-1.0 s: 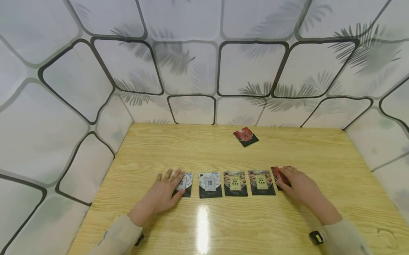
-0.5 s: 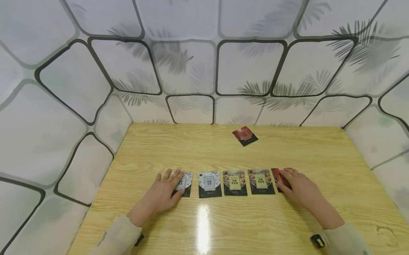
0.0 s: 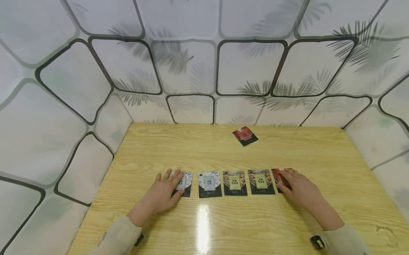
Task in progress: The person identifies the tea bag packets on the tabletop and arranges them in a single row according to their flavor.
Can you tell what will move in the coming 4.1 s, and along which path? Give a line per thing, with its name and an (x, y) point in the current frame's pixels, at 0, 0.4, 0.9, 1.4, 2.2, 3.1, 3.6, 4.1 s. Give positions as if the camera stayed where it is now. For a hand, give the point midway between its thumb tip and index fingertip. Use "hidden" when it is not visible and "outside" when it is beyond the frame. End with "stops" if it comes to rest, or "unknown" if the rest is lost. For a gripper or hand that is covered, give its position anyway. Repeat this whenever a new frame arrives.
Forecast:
red and black tea bag packet: (245, 136) (245, 136) (245, 136) (244, 136) (252, 138) (277, 147) (293, 153) (300, 161)
right hand: (277, 178) (272, 160) (252, 140) (242, 136) (249, 139) (274, 148) (289, 154) (297, 162)

